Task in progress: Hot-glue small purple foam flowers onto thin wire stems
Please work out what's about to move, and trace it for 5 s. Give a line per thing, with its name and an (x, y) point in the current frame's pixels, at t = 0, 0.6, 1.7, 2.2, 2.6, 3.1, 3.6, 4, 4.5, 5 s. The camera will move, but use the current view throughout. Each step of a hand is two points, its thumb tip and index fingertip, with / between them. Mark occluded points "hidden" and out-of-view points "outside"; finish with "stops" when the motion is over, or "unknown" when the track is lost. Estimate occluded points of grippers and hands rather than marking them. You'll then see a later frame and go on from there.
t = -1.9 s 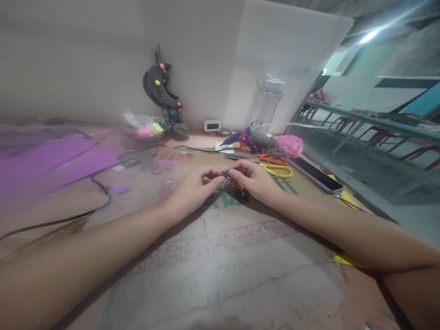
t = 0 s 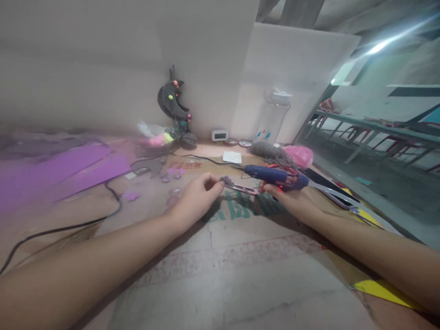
blue hot glue gun: (276, 178) (262, 188) (264, 188) (264, 188) (264, 188) (264, 187) (278, 147) (247, 146) stops
right hand: (262, 182)/(262, 189) (253, 194)/(255, 192) (253, 193)/(261, 196) (253, 193)/(253, 188) (253, 192)/(253, 187) (254, 190)/(253, 185) (268, 152)/(263, 162) (246, 150)/(250, 153) (252, 154)/(253, 151) (234, 192)/(237, 178)

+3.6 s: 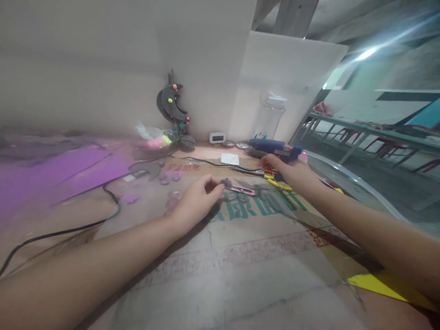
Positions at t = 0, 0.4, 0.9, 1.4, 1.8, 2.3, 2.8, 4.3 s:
blue hot glue gun: (274, 149) (244, 148) stops
left hand: (224, 185)/(221, 190) (223, 186)/(221, 192) (225, 185)/(221, 191) (222, 184)/(221, 188) (225, 186)/(222, 191) (228, 188)/(225, 195) (229, 183)/(228, 194) (229, 186)/(230, 193)
right hand: (264, 154)/(260, 164) (243, 152)/(247, 155) (250, 156)/(250, 153) (233, 194)/(235, 179) (239, 185)/(237, 186) (238, 184)/(235, 190) stops

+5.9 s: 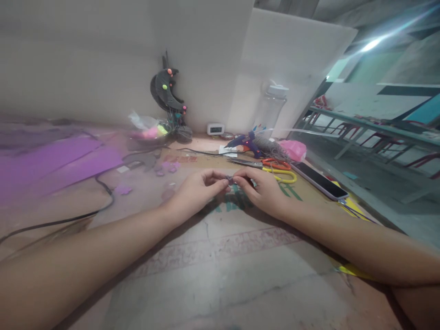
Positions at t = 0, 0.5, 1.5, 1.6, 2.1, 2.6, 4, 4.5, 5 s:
left hand: (231, 181)/(230, 183) (234, 188)/(233, 190) (233, 183)/(235, 188) (232, 184)/(236, 186) (233, 184)/(239, 185) (233, 182)/(237, 186) (230, 179)/(230, 185) (233, 183)/(232, 184) (231, 179)/(230, 187)

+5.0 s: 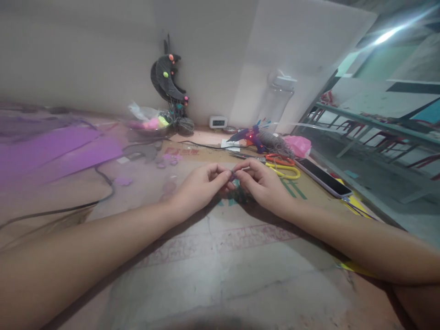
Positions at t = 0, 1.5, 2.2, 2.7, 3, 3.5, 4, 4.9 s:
left hand: (234, 173)/(233, 182) (233, 172)/(230, 180) (230, 170)/(226, 176) (233, 174)/(230, 180) (228, 168)/(226, 174) (226, 168)/(224, 174) (228, 170)/(226, 176) (229, 171)/(227, 177)
right hand: (235, 173)/(234, 174) (233, 175)/(234, 177) (237, 169)/(238, 174) (234, 174)/(234, 176) (256, 148)/(251, 153) (245, 167)/(241, 171) stops

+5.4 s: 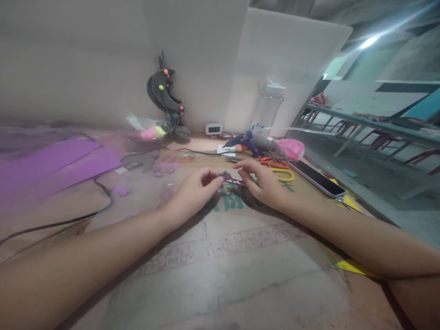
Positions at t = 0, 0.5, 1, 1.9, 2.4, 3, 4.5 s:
right hand: (241, 173)/(233, 170) (232, 179)/(229, 179) unknown

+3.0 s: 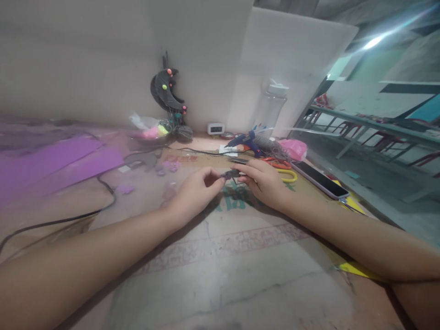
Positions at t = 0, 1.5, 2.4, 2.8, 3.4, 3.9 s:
right hand: (239, 177)/(232, 169) (238, 177)/(232, 169) (242, 168)/(237, 157) (239, 172)/(231, 165) (232, 176)/(230, 175) (231, 179)/(228, 183)

